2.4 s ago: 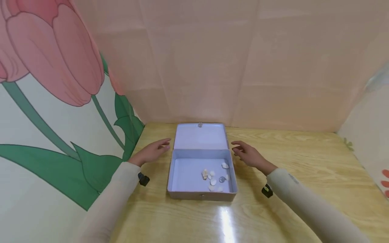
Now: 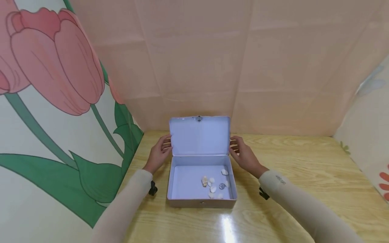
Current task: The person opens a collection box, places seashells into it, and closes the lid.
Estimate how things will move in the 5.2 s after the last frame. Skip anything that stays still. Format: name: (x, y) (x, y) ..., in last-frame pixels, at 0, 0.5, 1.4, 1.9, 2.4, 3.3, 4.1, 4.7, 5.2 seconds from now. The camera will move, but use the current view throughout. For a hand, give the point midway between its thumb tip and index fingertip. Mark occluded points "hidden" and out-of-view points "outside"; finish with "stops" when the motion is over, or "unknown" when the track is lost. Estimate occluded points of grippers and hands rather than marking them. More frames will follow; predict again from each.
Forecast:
left hand: (179, 142) (178, 147) (178, 152) (177, 152) (177, 152) (175, 149) (176, 139) (175, 147) (175, 152)
right hand: (237, 144) (238, 150) (240, 152) (233, 158) (211, 146) (208, 144) (208, 146) (209, 155) (209, 161)

